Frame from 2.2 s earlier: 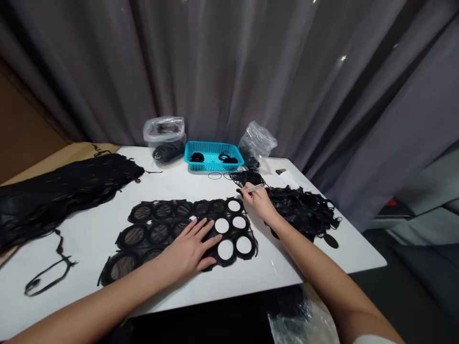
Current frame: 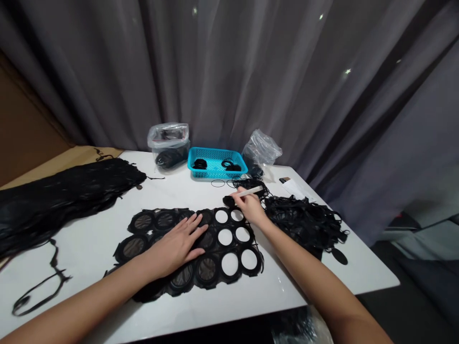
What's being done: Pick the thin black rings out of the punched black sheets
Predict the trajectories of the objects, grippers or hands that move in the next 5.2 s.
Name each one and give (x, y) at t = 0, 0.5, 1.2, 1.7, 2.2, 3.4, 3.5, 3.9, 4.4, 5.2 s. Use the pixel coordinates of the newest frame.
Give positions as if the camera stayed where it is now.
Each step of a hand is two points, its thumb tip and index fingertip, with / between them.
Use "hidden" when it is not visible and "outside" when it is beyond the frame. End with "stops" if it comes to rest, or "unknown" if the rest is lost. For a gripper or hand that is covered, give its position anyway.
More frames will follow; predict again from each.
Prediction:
white pen-like picking tool: (249, 192) (219, 212) (227, 197) (223, 235) (222, 234) (229, 264) (229, 264) (217, 266) (203, 269) (213, 229)
bunch of black cut-out discs: (229, 201) (223, 202) (215, 205) hidden hidden hidden hidden (221, 258) hidden hidden
left hand: (205, 250)/(209, 227) (199, 253)/(204, 231) (199, 253)/(205, 231) (198, 284)/(206, 256) (197, 283)/(206, 256) (196, 323)/(208, 291) (196, 323)/(209, 292) (197, 322)/(207, 291) (169, 331)/(182, 295) (165, 330)/(181, 301)
right hand: (233, 195)/(236, 202) (205, 220)/(207, 224) (219, 200)/(221, 207) (207, 242)/(208, 247) (206, 245)/(206, 247) (211, 277)/(217, 286) (210, 278)/(216, 287) (224, 250)/(221, 258) (183, 281)/(183, 288) (186, 279)/(182, 286)

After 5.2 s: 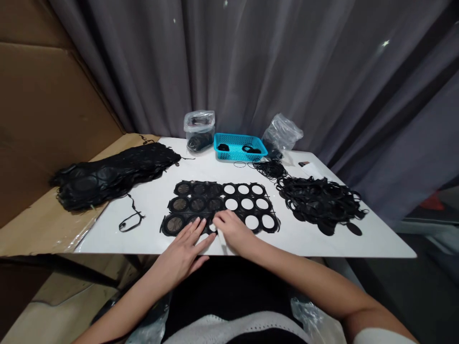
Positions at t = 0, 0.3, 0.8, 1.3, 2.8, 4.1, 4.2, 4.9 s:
white pen-like picking tool: (238, 190) (240, 182) (226, 195) (232, 183) (242, 162) (211, 174) (209, 174) (187, 180)
bunch of black cut-out discs: hidden (229, 189) (225, 190) (221, 192) (231, 170) (202, 182) (201, 183) hidden
left hand: (204, 253)/(215, 237) (210, 252)/(215, 230) (206, 230)/(213, 215) (205, 229)/(212, 215) (207, 210)/(212, 198) (192, 213)/(195, 199) (191, 213)/(195, 199) (179, 210)/(178, 200)
right hand: (218, 223)/(216, 227) (230, 185)/(232, 191) (214, 204)/(218, 208) (224, 188)/(225, 194) (234, 164)/(236, 169) (199, 187)/(197, 191) (204, 179)/(204, 184) (177, 189)/(179, 192)

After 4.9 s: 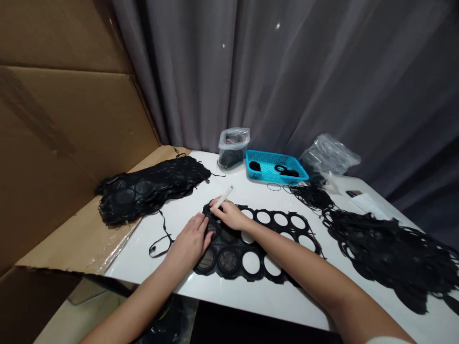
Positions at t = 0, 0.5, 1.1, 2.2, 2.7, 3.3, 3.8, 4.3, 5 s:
white pen-like picking tool: (222, 199) (220, 204) (225, 203) (242, 190) (243, 221) (241, 227) (260, 218) (248, 248) (263, 220)
bunch of black cut-out discs: hidden hidden hidden (230, 197) hidden hidden (247, 229) (246, 231) (245, 235)
left hand: (211, 232)/(209, 220) (211, 232)/(211, 219) (207, 239)/(208, 228) (206, 252)/(210, 243) (224, 260)/(227, 244) (223, 262)/(228, 244) (226, 269)/(229, 253) (223, 299)/(231, 279) (220, 297)/(230, 278)
right hand: (211, 208)/(213, 212) (210, 213)/(210, 217) (220, 205)/(221, 211) (232, 194)/(230, 202) (231, 232)/(234, 236) (228, 237)/(231, 243) (247, 220)/(248, 228) (232, 263)/(239, 271) (250, 224)/(248, 232)

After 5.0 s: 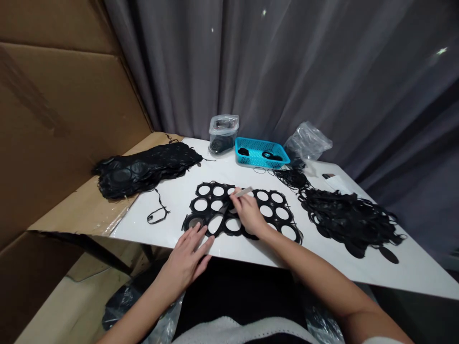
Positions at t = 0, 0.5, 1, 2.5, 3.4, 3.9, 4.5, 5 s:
white pen-like picking tool: (242, 192) (207, 211) (207, 212) (407, 207) (299, 239) (310, 202) (302, 212) (328, 180)
bunch of black cut-out discs: (227, 204) (191, 223) (190, 224) (373, 219) hidden hidden hidden hidden
bunch of thin black rings: hidden hidden hidden hidden hidden (291, 204) (285, 210) (308, 186)
left hand: (206, 252)/(214, 239) (190, 254)/(195, 237) (189, 253)/(195, 238) (256, 226)/(260, 218) (277, 245)/(287, 235) (280, 234)/(285, 222) stops
right hand: (232, 196)/(230, 202) (194, 224)/(200, 231) (193, 226)/(197, 231) (373, 203)/(376, 210) (291, 234)/(288, 235) (294, 203)/(294, 209) (287, 211)/(287, 215) (310, 178)/(311, 184)

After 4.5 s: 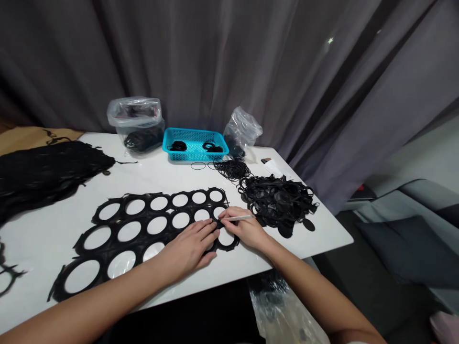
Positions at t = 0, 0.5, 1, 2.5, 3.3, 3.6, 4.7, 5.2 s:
white pen-like picking tool: (237, 218) (258, 177) (238, 188) (244, 197) (224, 201) (244, 181) (231, 174) (214, 195)
bunch of thin black rings: (221, 220) (242, 187) (217, 204) (216, 201) (214, 200) (226, 190) (218, 184) (198, 202)
left hand: (214, 252)/(221, 235) (213, 251)/(222, 234) (217, 204)/(214, 187) (220, 202)/(213, 181) (214, 198)/(212, 187) (214, 214)/(214, 204) (201, 227)/(202, 209) (197, 230)/(200, 212)
right hand: (223, 220)/(223, 225) (242, 177)/(244, 184) (217, 197)/(225, 200) (224, 196)/(227, 202) (229, 201)/(232, 202) (223, 189)/(229, 192) (218, 182)/(223, 186) (200, 203)/(203, 207)

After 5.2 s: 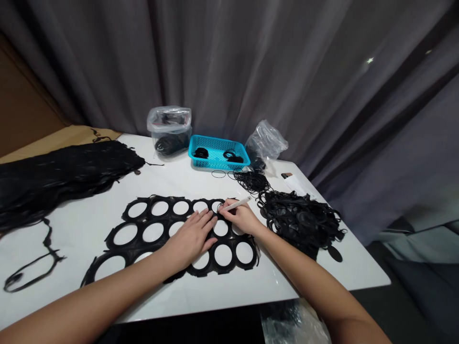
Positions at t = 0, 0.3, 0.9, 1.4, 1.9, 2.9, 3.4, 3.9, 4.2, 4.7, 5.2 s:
white pen-like picking tool: (236, 204) (238, 209) (243, 222) (242, 233) (267, 195) (251, 269) (227, 265) (239, 229) (227, 259) (222, 278) (247, 201)
bunch of thin black rings: (219, 209) (220, 214) (223, 228) (220, 230) (251, 201) (224, 259) (223, 259) (217, 237) (198, 265) (200, 265) (231, 212)
left hand: (216, 238)/(219, 220) (215, 239)/(219, 220) (213, 261)/(219, 241) (212, 261)/(219, 240) (212, 264)/(219, 244) (213, 297)/(223, 275) (211, 296)/(222, 275) (196, 308)/(203, 279) (194, 312)/(199, 281) (194, 310)/(200, 281) (192, 304)/(198, 281)
right hand: (221, 210)/(223, 215) (221, 212)/(220, 214) (225, 228)/(231, 235) (224, 237)/(225, 244) (254, 196)/(256, 202) (227, 270)/(231, 280) (230, 271)/(224, 272) (218, 239)/(222, 245) (203, 271)/(208, 278) (201, 281)/(201, 287) (231, 205)/(235, 212)

